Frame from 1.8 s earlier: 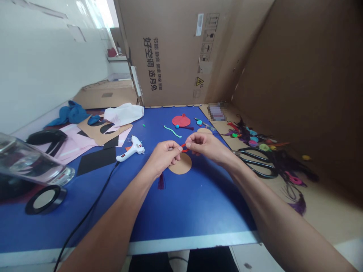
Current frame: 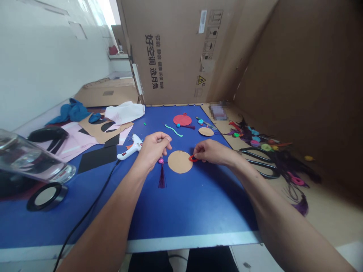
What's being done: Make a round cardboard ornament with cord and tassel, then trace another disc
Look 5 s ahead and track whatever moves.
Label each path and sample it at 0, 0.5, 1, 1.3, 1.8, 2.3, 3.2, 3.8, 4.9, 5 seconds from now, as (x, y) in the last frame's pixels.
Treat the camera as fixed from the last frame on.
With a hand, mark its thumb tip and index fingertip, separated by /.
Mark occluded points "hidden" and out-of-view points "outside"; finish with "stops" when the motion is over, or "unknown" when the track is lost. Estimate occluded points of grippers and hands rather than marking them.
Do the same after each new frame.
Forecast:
left hand: (170, 139)/(171, 142) (171, 139)/(171, 142) (172, 139)/(172, 142) (172, 139)/(171, 142) (172, 139)/(172, 143) (173, 139)/(172, 143) (174, 141)/(174, 144) (177, 148)/(180, 149) (182, 161)/(188, 162) (180, 163)/(188, 163)

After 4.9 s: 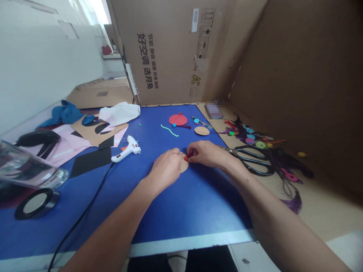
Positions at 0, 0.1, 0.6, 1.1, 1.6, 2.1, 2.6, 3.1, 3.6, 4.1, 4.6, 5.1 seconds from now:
left hand: (178, 161)/(185, 163) (176, 164)/(184, 164) (174, 169)/(185, 170) (178, 170)/(186, 169) (180, 169)/(185, 168) (179, 170)/(186, 167) (180, 169)/(186, 167) (180, 168)/(185, 167) (180, 169)/(185, 168) (180, 168)/(185, 168) (174, 165)/(183, 163) (155, 141)/(165, 135)

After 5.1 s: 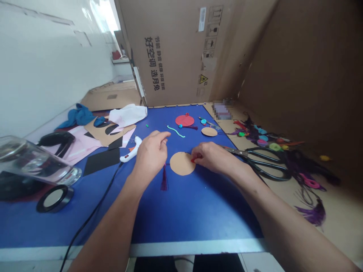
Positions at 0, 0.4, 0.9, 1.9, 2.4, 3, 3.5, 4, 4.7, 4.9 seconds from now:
left hand: (162, 141)/(171, 136) (181, 164)/(188, 167) (181, 166)/(189, 166) (182, 167)/(189, 166) (183, 166)/(188, 166) (178, 152)/(185, 150) (171, 142)/(174, 144) (172, 142)/(174, 143) (167, 140)/(170, 142) (168, 141)/(171, 142)
right hand: (199, 160)/(195, 163) (199, 159)/(195, 162) (199, 159)/(195, 163) (202, 156)/(198, 158) (202, 155)/(198, 158) (201, 154)/(198, 157) (202, 148)/(197, 150) stops

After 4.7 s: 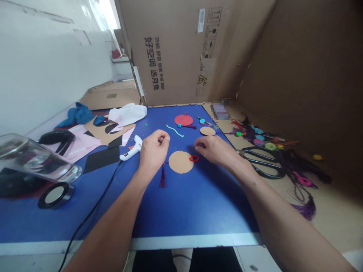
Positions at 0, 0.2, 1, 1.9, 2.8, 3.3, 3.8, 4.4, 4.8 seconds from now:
white hot glue gun: (136, 147) (136, 147) (136, 147) (136, 147) (137, 147) (137, 147) (137, 140) (176, 136) (198, 127)
left hand: (166, 139)/(169, 140) (167, 140)/(169, 141) (170, 142)/(172, 144) (162, 139)/(165, 141) (133, 156)/(132, 151) (132, 156)/(130, 156) (135, 151)/(132, 151) (172, 151)/(171, 153) (185, 147)/(188, 145)
right hand: (199, 148)/(195, 150) (199, 148)/(195, 150) (186, 149)/(184, 153) (184, 150)/(185, 155) (186, 148)/(186, 151) (187, 146)/(187, 150) (190, 140)/(191, 145) (172, 145)/(171, 145) (191, 129)/(189, 137)

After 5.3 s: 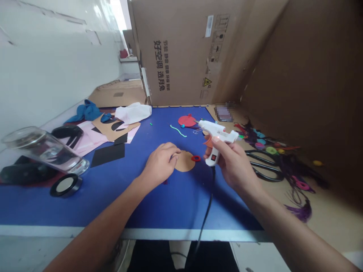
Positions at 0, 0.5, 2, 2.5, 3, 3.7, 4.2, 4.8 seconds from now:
white hot glue gun: (217, 135) (225, 156) (218, 154) (222, 151) (223, 153) (219, 154) (211, 151) (207, 149)
left hand: (175, 156)/(183, 155) (180, 169)/(189, 167) (188, 174)/(192, 167) (197, 171)/(198, 162) (192, 184)/(193, 175) (189, 180)/(188, 172) (189, 171)/(192, 162) (188, 171)/(191, 164)
right hand: (211, 137)/(207, 145) (217, 161)/(220, 174) (210, 159)/(212, 168) (215, 156)/(217, 167) (216, 158)/(218, 168) (212, 158)/(212, 168) (206, 152)/(199, 160) (201, 150)/(196, 159)

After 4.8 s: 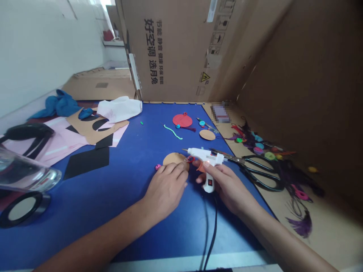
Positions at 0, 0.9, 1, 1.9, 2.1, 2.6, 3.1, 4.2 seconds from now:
white hot glue gun: (208, 159) (211, 167) stops
right hand: (202, 160)/(195, 168) (204, 171)/(204, 185) (204, 171)/(205, 185) (203, 171)/(208, 186) (202, 171)/(207, 186) (203, 170)/(210, 186) (202, 171)/(213, 188) (203, 171)/(219, 186)

